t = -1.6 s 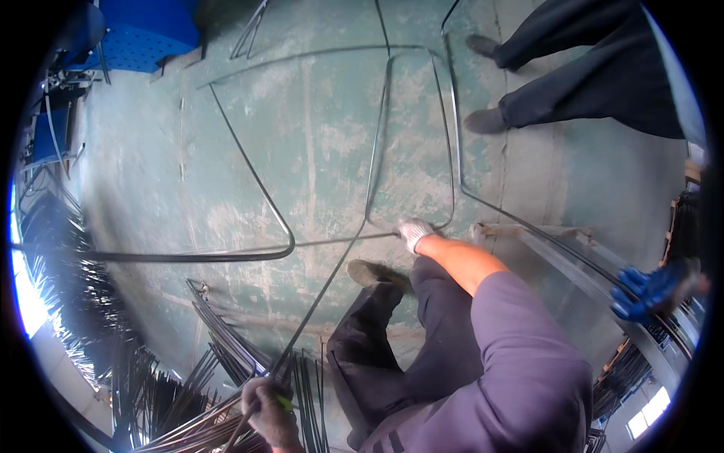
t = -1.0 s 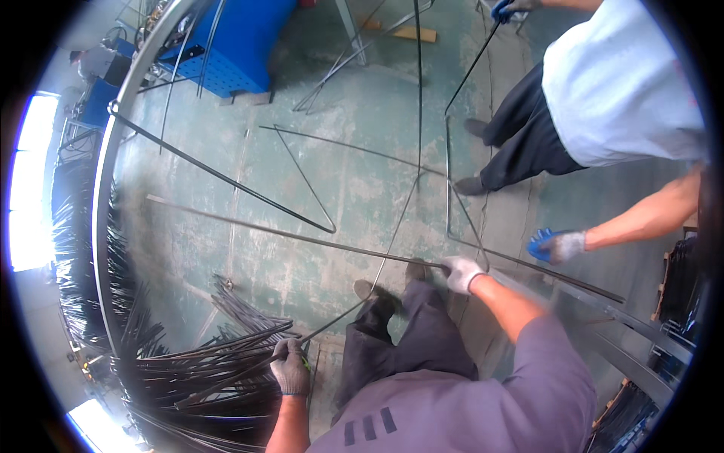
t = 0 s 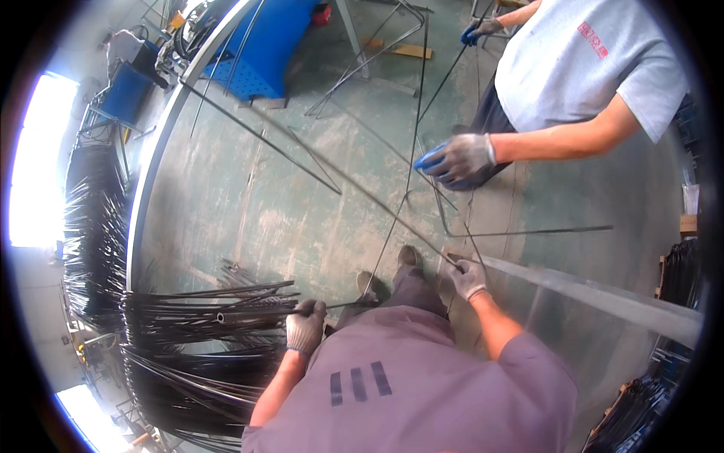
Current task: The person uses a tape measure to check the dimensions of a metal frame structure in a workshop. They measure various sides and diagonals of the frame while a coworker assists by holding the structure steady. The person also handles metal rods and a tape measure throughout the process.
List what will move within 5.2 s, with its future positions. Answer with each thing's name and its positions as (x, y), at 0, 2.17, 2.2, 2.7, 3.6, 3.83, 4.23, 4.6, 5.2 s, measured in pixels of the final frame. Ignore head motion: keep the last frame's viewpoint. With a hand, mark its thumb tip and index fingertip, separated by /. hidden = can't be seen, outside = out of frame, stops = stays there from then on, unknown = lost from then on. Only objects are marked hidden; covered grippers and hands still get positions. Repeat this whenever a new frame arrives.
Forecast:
U-shaped bent metal rod: (472, 241) (417, 274) (414, 273) (433, 326) (475, 328) (500, 303) (537, 243) (387, 218) (568, 279)
U-shaped bent metal rod: (386, 243) (411, 271) (408, 271) (428, 321) (471, 325) (495, 300) (531, 245) (350, 253) (561, 277)
green and black tape measure: hidden (395, 261) (391, 263) (399, 250) (381, 186) (355, 202) (343, 225) (355, 257) (365, 272)
left hand: (320, 303)/(320, 306) (416, 232)/(408, 237) (411, 233)/(404, 239) (419, 220)/(416, 231) (377, 135)/(385, 157) (347, 145)/(363, 175) (356, 193)/(360, 206) (374, 235)/(372, 246) (385, 255)/(382, 265)
right hand: (450, 267)/(452, 270) (419, 287)/(417, 286) (418, 289)/(416, 289) (435, 386)/(434, 366) (467, 346)/(471, 341) (492, 316)/(501, 310) (532, 273)/(544, 259) (585, 340)/(594, 303) (566, 300)/(568, 290)

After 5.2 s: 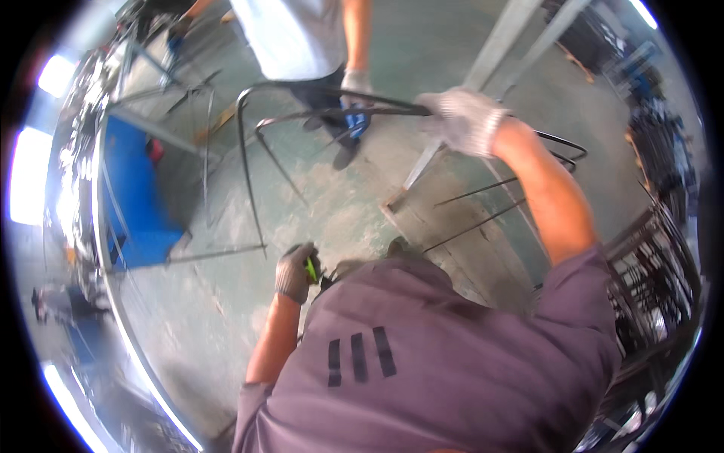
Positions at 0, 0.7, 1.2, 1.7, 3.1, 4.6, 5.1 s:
U-shaped bent metal rod: (413, 106) (451, 46) (482, 0) (414, 104) (429, 110) stops
U-shaped bent metal rod: (407, 112) (443, 54) (472, 9) (408, 107) (427, 122) stops
green and black tape measure: (311, 268) (346, 247) (341, 252) hidden (388, 214) (290, 188) (268, 174)
left hand: (310, 243)/(316, 253) (345, 228)/(348, 239) (343, 235)/(346, 243) (348, 257)/(347, 256) (392, 229)/(387, 183) (296, 194)/(286, 191) (283, 174)/(275, 175)

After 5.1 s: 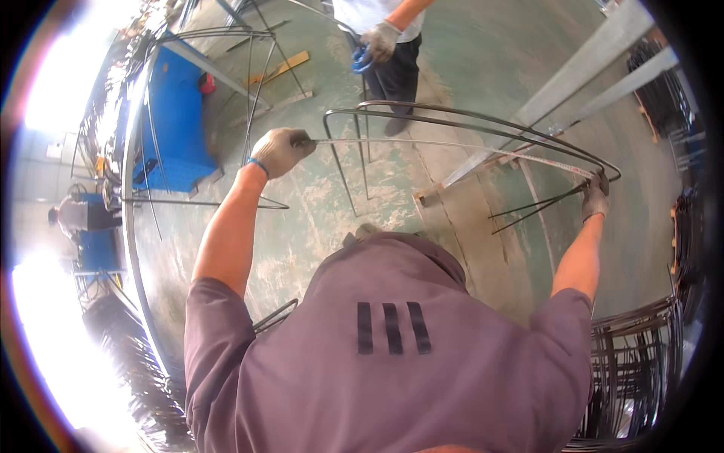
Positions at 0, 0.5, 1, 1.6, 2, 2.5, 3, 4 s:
green and black tape measure: (301, 140) (305, 126) (306, 123) (307, 125) (308, 123) (308, 123) (310, 124) (298, 146)
left hand: (314, 146)/(307, 144) (310, 129)/(303, 131) (311, 126)/(305, 128) (311, 126)/(304, 128) (311, 126)/(304, 128) (311, 125)/(303, 128) (313, 127)/(304, 130) (308, 150)/(299, 149)
right hand: (596, 174)/(597, 168) (598, 174)/(599, 168) (598, 175)/(599, 169) (598, 174)/(599, 168) (598, 175)/(599, 169) (597, 174)/(598, 169) (595, 175)/(596, 171) (482, 140)/(496, 126)

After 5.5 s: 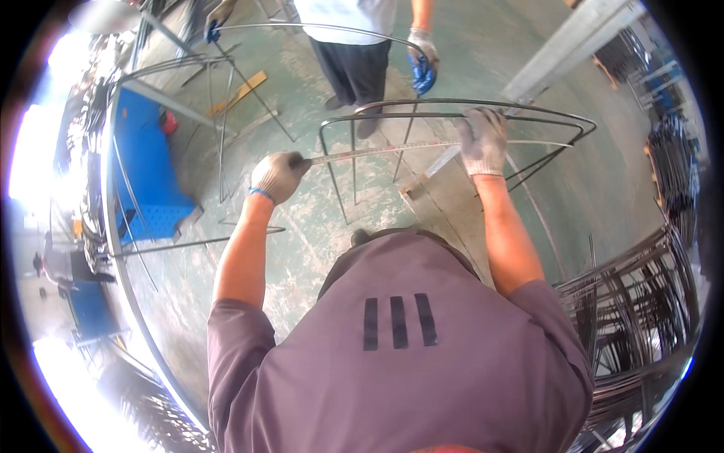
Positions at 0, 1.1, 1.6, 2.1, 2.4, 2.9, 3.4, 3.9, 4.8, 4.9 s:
U-shaped bent metal rod: (469, 102) (467, 104) (460, 104) (446, 104) (432, 100) (467, 113) (492, 119) (459, 133) (473, 124) (473, 124)
U-shaped bent metal rod: (462, 116) (463, 116) (459, 118) (447, 117) (431, 114) (464, 126) (492, 130) (459, 143) (451, 120) (451, 120)
green and black tape measure: (299, 163) (280, 163) (256, 204) (182, 201) (152, 195) (181, 136) (216, 130) (238, 96) (195, 103) (198, 100)
left hand: (309, 162)/(299, 166) (288, 163)/(280, 165) (259, 204)/(251, 204) (185, 199)/(179, 201) (156, 193)/(150, 198) (186, 136)/(181, 138) (225, 131)/(219, 132) (244, 99)/(234, 101) (202, 109)/(195, 114) (202, 106)/(196, 110)
right hand: (461, 122)/(466, 113) (461, 120)/(469, 113) (457, 120)/(467, 111) (445, 126)/(454, 113) (415, 116)/(426, 100) (488, 104)/(481, 103) (502, 95)/(495, 104) (492, 118)/(476, 123) (340, 134)/(332, 135) (355, 125)/(351, 124)

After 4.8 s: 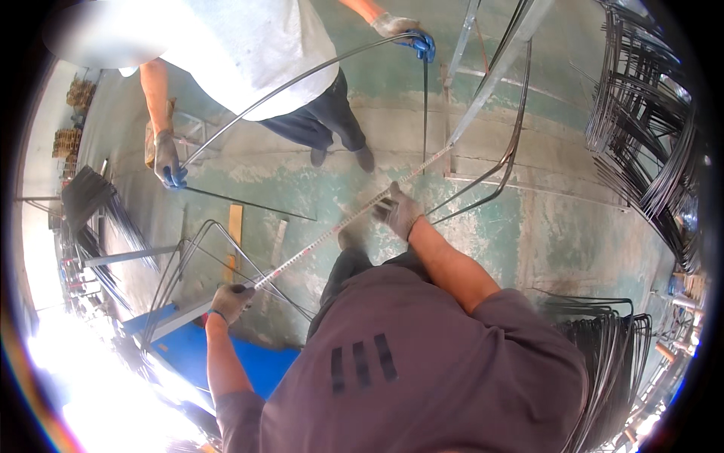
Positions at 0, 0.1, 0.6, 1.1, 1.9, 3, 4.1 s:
green and black tape measure: (243, 292) (241, 286) (189, 235) (192, 199) (197, 185) stops
left hand: (253, 289)/(250, 299) (249, 287)/(246, 295) (201, 234)/(200, 237) (203, 200)/(200, 204) (194, 185)/(193, 190) stops
right hand: (394, 183)/(384, 191) (397, 164)/(389, 167) (411, 94)/(406, 94) (435, 61)/(435, 59) (444, 53)/(445, 50) (451, 52)/(452, 48) (450, 47)/(451, 46)

